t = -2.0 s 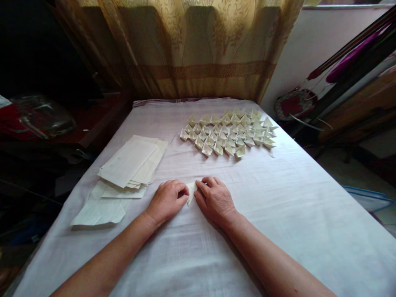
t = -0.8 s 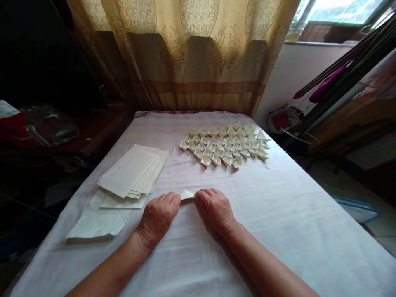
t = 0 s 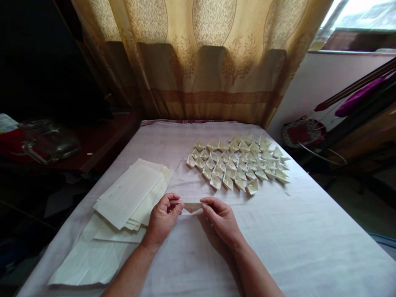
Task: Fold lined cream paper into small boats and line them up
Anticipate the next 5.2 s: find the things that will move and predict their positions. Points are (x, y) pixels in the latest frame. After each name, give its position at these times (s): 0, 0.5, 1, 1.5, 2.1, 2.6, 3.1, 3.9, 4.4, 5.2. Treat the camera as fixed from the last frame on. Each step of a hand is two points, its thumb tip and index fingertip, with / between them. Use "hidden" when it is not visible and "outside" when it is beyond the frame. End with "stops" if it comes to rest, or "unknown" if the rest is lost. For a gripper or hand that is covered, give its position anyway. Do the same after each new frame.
left hand: (183, 204)/(179, 199) (184, 205)/(181, 206) (184, 203)/(179, 205) (184, 204)/(182, 206) (183, 206)/(181, 206) (181, 209)/(184, 203) (188, 209)/(187, 212) (183, 212)/(184, 212) (188, 213)/(189, 203) (191, 211)/(195, 211)
right hand: (202, 206)/(200, 204) (206, 201)/(205, 205) (202, 205)/(201, 204) (203, 206)/(200, 205) (202, 207)/(198, 203) (201, 207)/(196, 203) (201, 210)/(195, 207) (195, 219)/(186, 217) (201, 212)/(191, 209) (194, 214)/(186, 214)

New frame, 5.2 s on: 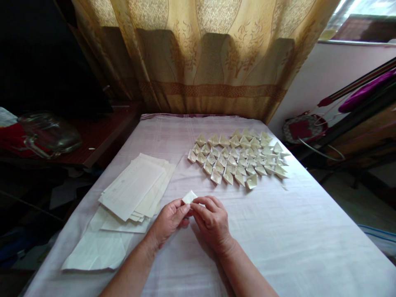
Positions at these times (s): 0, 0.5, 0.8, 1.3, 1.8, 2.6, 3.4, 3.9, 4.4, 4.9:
small folded cream paper: (190, 199) (189, 200) (190, 203) (191, 204) (191, 207) (191, 207) (194, 203) stops
left hand: (193, 204)/(196, 204) (193, 204)/(191, 202) (194, 207)/(192, 200) (196, 205)/(192, 207) (195, 205)/(195, 210) (196, 207)/(191, 207) (196, 228)/(199, 207) (195, 227)/(199, 206) (195, 209)/(197, 203) (193, 201)/(192, 202)
right hand: (195, 207)/(188, 207) (202, 205)/(195, 200) (199, 202)/(193, 205) (197, 205)/(190, 213) (197, 205)/(195, 214) (198, 206)/(195, 209) (205, 201)/(201, 204) (207, 209)/(199, 205) (203, 205)/(201, 204) (203, 202)/(201, 204)

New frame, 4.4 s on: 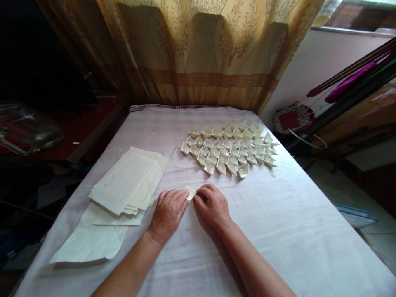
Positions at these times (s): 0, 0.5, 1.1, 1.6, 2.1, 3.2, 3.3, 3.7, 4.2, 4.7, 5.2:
left hand: (189, 200)/(190, 194) (186, 192)/(185, 193) (186, 193)/(185, 195) (187, 195)/(186, 195) (187, 206)/(193, 195) (188, 212)/(193, 203) (187, 216)/(192, 203) (189, 219)/(194, 204) (191, 218)/(194, 203) (189, 217)/(195, 201) (189, 218)/(193, 205)
right hand: (196, 195)/(194, 195) (196, 193)/(194, 194) (197, 194)/(194, 195) (199, 192)/(195, 196) (203, 198)/(194, 191) (197, 203)/(191, 202) (197, 204)/(191, 202) (195, 198)/(190, 192) (194, 197)/(190, 192) (191, 199)/(187, 193) (196, 195)/(191, 187)

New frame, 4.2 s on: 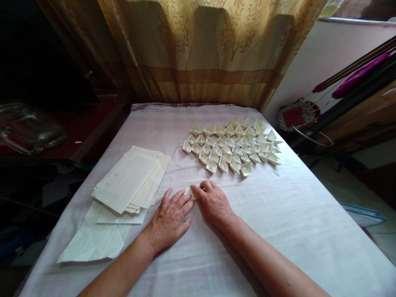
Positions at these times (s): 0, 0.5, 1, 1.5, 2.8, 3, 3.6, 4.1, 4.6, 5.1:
left hand: (193, 217)/(196, 202) (191, 216)/(197, 200) (191, 216)/(195, 203) (184, 215)/(191, 202) (184, 209)/(192, 202) (187, 208)/(195, 198) (189, 199)/(192, 189) (188, 200)/(192, 189) (189, 207)/(192, 202) (186, 198)/(185, 200)
right hand: (196, 196)/(192, 191) (193, 198)/(189, 191) (198, 194)/(192, 186) (202, 202)/(193, 191) (199, 207)/(193, 203) (201, 209)/(193, 199) (201, 208)/(194, 201) (199, 203)/(196, 199) (195, 203)/(192, 201) (199, 198)/(199, 200)

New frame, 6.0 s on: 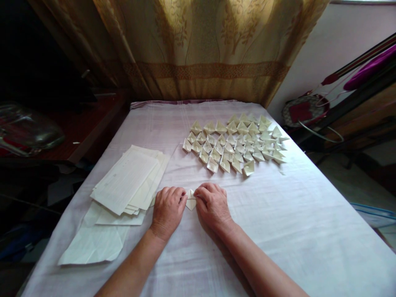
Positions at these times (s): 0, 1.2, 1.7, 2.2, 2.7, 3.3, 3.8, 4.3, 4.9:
left hand: (186, 195)/(185, 197) (180, 199)/(190, 194) (190, 194)/(189, 191) (190, 193)/(192, 194) (189, 194)/(189, 196) (185, 208)/(186, 210) (187, 205)/(185, 207) (185, 202)/(183, 204) (184, 200)/(183, 201)
right hand: (200, 195)/(195, 196) (199, 194)/(197, 195) (202, 195)/(199, 196) (206, 192)/(201, 192) (195, 202)/(196, 192) (194, 208)/(193, 210) (199, 203)/(200, 207) (201, 200)/(204, 206) (197, 202)/(192, 199)

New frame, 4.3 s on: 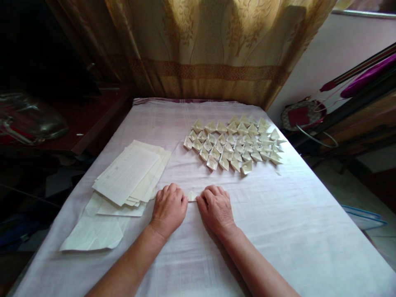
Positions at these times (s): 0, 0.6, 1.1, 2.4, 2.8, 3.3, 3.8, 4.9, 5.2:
small folded cream paper: (192, 196) (191, 197) (187, 197) (193, 197) (194, 196) (192, 197) (192, 196) (187, 176) (186, 177)
left hand: (184, 196)/(182, 199) (183, 195)/(182, 196) (181, 197)/(181, 197) (185, 196)/(188, 196) (188, 198)/(189, 196) (190, 197)/(189, 195) (187, 199)/(188, 196) (185, 182)/(186, 175) (185, 184)/(187, 176)
right hand: (199, 195)/(202, 201) (195, 197)/(190, 194) (193, 201)/(188, 194) (201, 197)/(198, 199) (203, 197)/(200, 199) (197, 197)/(198, 197) (197, 196)/(198, 196) (189, 179)/(185, 176) (190, 181)/(186, 176)

